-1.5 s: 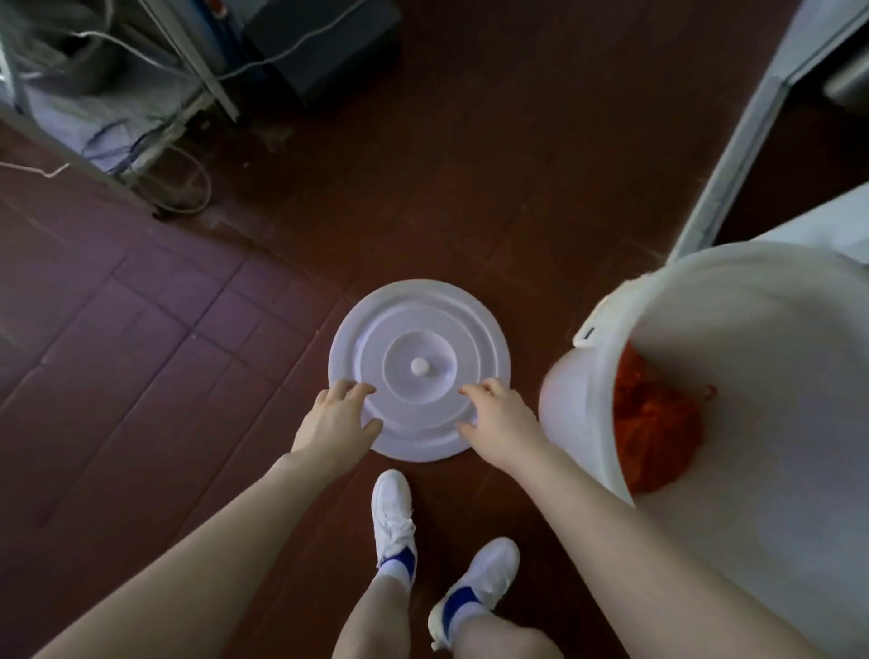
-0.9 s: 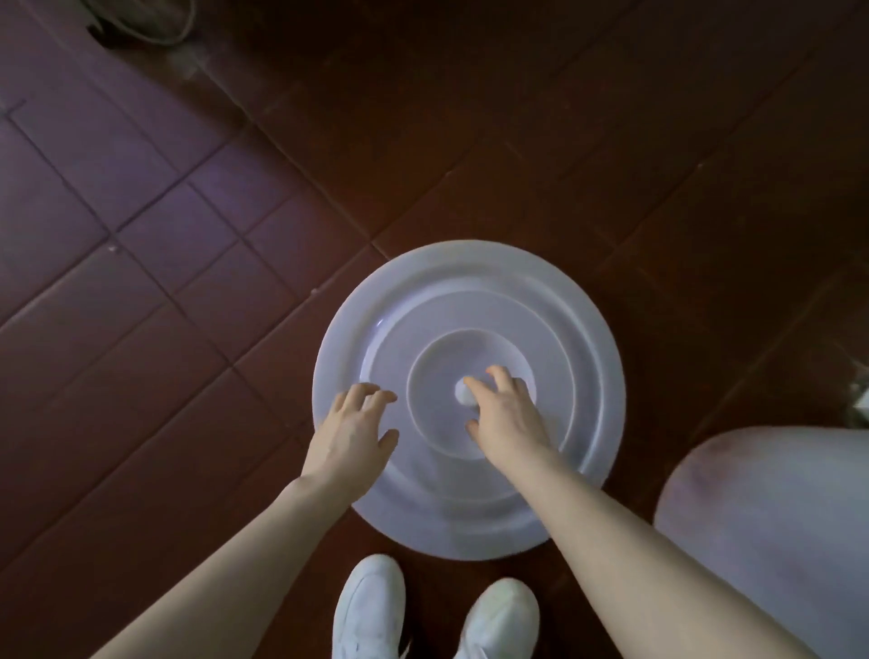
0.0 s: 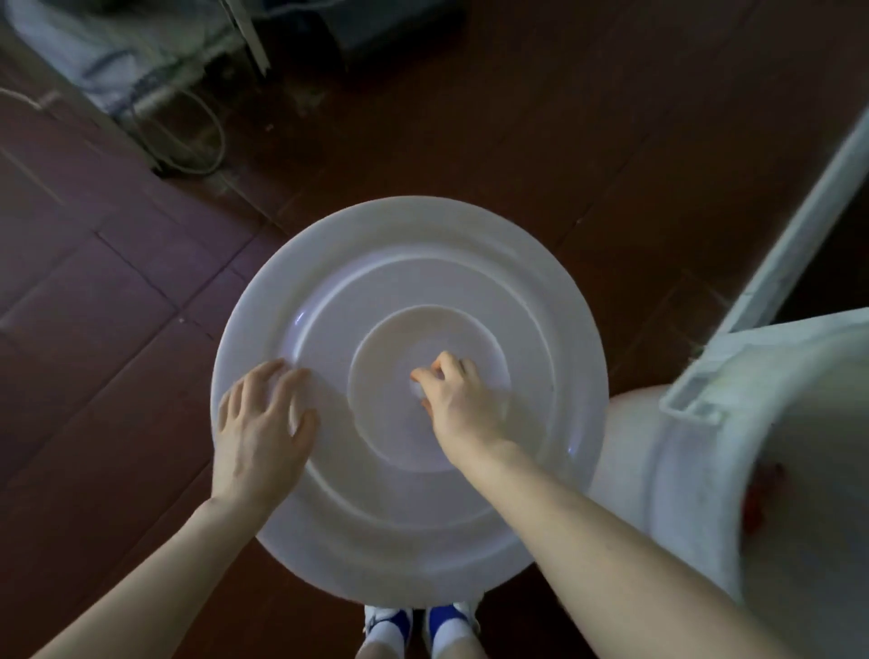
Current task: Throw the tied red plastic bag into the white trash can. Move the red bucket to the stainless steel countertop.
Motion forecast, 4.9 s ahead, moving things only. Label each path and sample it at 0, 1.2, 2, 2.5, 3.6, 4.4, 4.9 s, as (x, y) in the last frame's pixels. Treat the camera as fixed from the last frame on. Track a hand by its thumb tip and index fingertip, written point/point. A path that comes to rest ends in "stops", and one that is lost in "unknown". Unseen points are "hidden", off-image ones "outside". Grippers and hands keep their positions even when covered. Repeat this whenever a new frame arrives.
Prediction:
white round trash can lid: (414, 397) outside outside outside hidden hidden hidden
left hand: (307, 412)/(298, 376) outside (829, 541)/(865, 489) (555, 505)/(571, 443) unknown
right hand: (433, 390)/(416, 374) outside outside outside unknown

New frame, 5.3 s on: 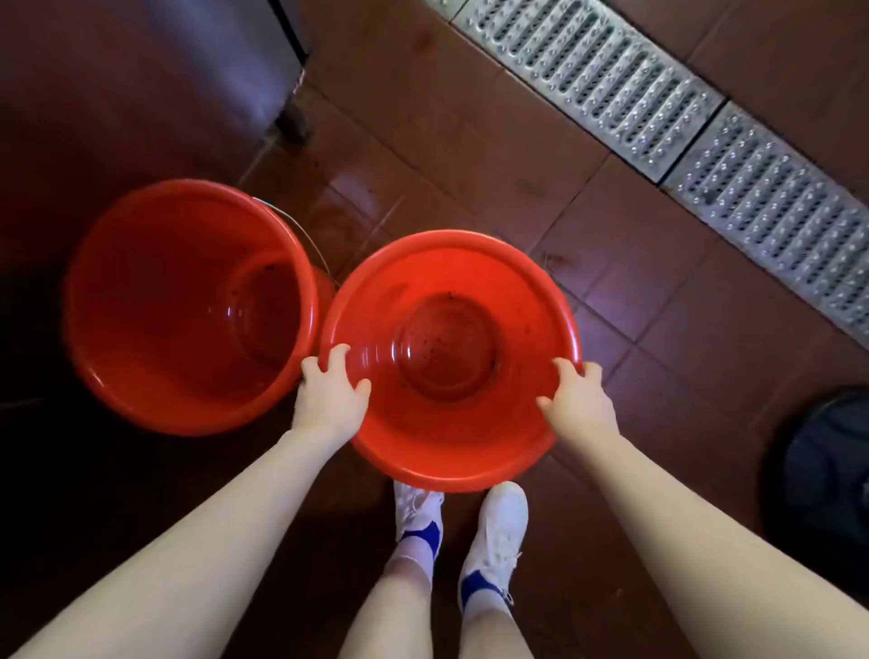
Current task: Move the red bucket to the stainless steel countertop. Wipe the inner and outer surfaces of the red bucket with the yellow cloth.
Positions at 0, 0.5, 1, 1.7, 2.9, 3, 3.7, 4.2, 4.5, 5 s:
red plastic bucket: (449, 359) (488, 348) outside hidden hidden hidden hidden hidden hidden hidden
left hand: (364, 381)/(344, 345) (343, 366)/(349, 318) unknown
right hand: (543, 398)/(553, 359) (669, 349)/(635, 304) outside unknown

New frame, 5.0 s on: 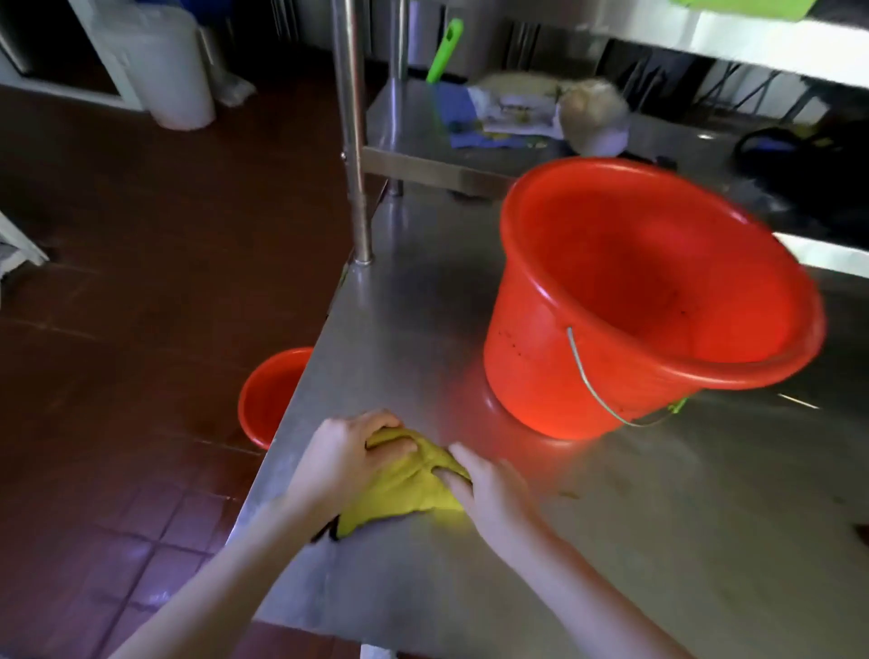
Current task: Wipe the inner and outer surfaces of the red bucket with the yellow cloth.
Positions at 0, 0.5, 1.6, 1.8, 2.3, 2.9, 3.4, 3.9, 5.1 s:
red plastic bucket: (645, 299) (645, 299) (633, 299) (625, 296) (631, 300) (603, 312) (595, 317) (604, 312) (604, 307)
yellow cloth with black trim: (401, 482) (674, 426) (715, 361) (676, 374) (690, 376) (726, 358) (718, 344) (687, 376) (683, 386)
left hand: (413, 444)/(401, 437) (703, 322)/(686, 319) (624, 336)/(600, 316) (601, 343)/(604, 327) (647, 375)/(635, 355) (603, 381)/(580, 358) (660, 400)/(616, 375) (624, 380)/(577, 344) (635, 399)/(613, 382)
right hand: (433, 469)/(440, 456) (742, 367)/(752, 376) (767, 316)/(748, 361) (703, 328)/(699, 367) (715, 338)/(706, 382) (760, 325)/(765, 369) (753, 315)/(740, 343) (725, 346)/(703, 373) (717, 366)/(695, 390)

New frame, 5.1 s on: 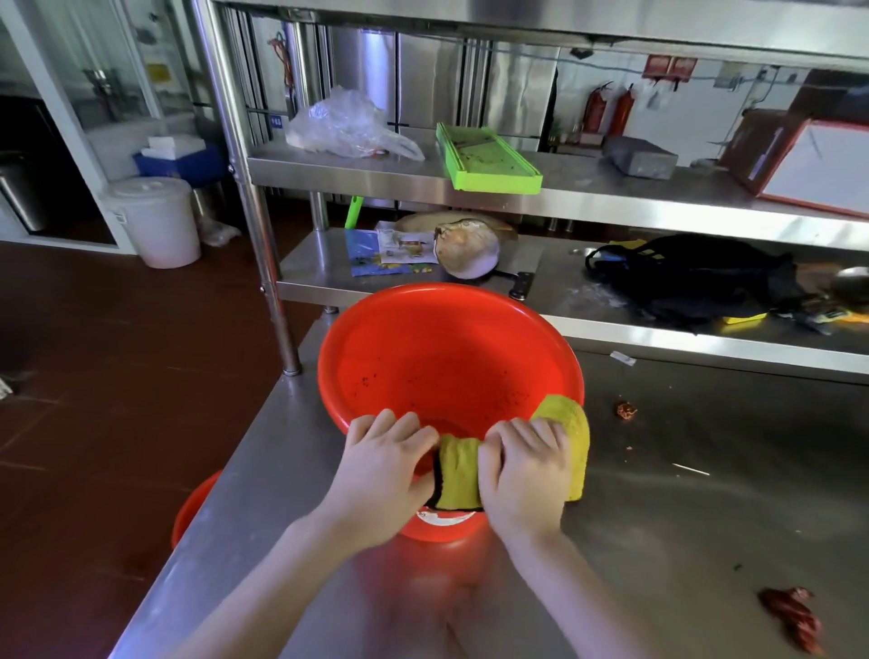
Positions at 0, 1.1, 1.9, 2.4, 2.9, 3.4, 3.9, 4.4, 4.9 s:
red plastic bucket: (449, 394) (445, 397) (447, 398) (436, 403) (433, 402) (427, 416) (425, 413) (431, 411) (422, 417)
yellow cloth with black trim: (511, 457) (553, 406) (555, 408) (542, 426) (494, 469) (545, 424) (522, 459) (484, 489) (537, 411)
left hand: (431, 467)/(430, 456) (436, 453)/(431, 442) (403, 433)/(399, 422) (414, 454)/(413, 445) (401, 473)/(398, 438) (374, 464)/(365, 444) (386, 477)/(374, 454) (399, 490)/(392, 468) (374, 461)/(369, 439)
right hand: (506, 434)/(498, 456) (557, 385)/(558, 405) (558, 384)/(559, 411) (536, 404)/(539, 423) (474, 441)/(477, 463) (547, 405)/(541, 428) (501, 430)/(508, 453) (420, 467)/(456, 497) (517, 395)/(542, 426)

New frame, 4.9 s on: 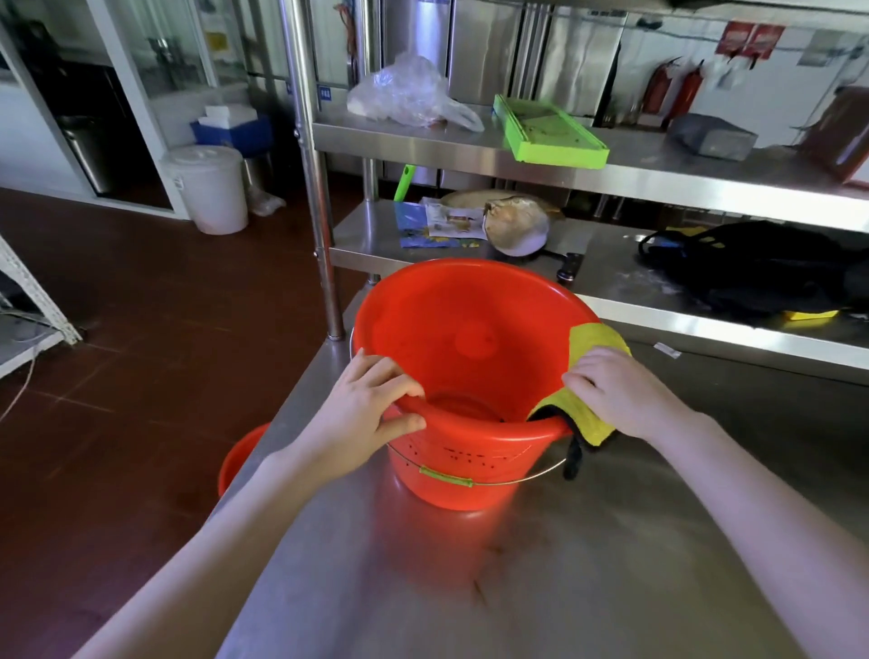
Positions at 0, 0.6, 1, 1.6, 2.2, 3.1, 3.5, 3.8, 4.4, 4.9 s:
red plastic bucket: (472, 380) (473, 384) (493, 372) (490, 388) (492, 388) (430, 398) (431, 378) (420, 402) (447, 395) (469, 389)
yellow cloth with black trim: (584, 387) (575, 417) (542, 431) (600, 414) (599, 417) (467, 524) (492, 482) (486, 507) (438, 436) (413, 466)
left hand: (425, 417)/(419, 397) (400, 412)/(387, 386) (449, 422)/(434, 406) (432, 424)/(418, 407) (411, 412)/(415, 393) (291, 412)/(284, 350) (326, 422)/(293, 376) (332, 447)/(290, 415) (348, 459)/(299, 426) (346, 456)/(309, 422)
right hand: (564, 370)/(587, 402) (548, 393)/(567, 425) (486, 399)/(508, 439) (580, 387)/(599, 427) (582, 397)/(587, 416) (386, 593)/(419, 534) (441, 539)/(461, 499) (434, 566)/(457, 523) (404, 433)/(426, 411) (370, 471)/(391, 447)

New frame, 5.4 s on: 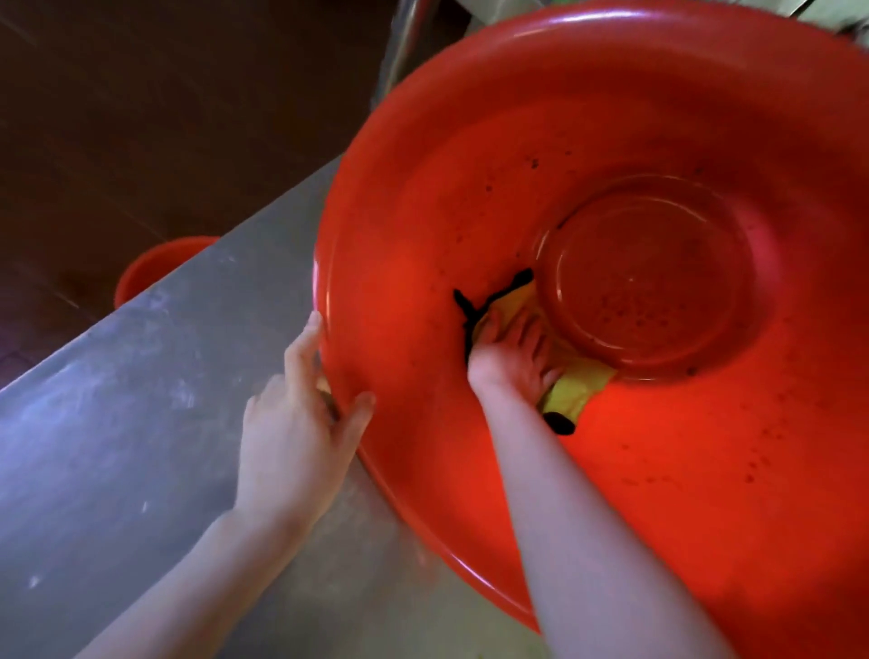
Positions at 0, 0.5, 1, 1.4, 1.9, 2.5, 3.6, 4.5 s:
red plastic bucket: (604, 333) (589, 327) (581, 325) (568, 313) (570, 316) (589, 319) (646, 382) (627, 368)
yellow cloth with black trim: (535, 351) (555, 353) (475, 411) (512, 357) (522, 329) (508, 366) (577, 387) (573, 376)
left hand: (369, 398)/(316, 315) (360, 397)/(349, 363) (361, 406)/(351, 378) (368, 407)/(351, 381) (370, 408)/(352, 386) (357, 370)/(366, 295) (440, 424)/(448, 403) (425, 415)/(440, 348)
right hand: (499, 318)/(531, 312) (500, 335)/(529, 311) (398, 386)/(436, 354) (457, 327)/(492, 307) (481, 296)/(508, 288) (450, 348)/(480, 312) (537, 349)/(567, 341) (527, 344)/(552, 331)

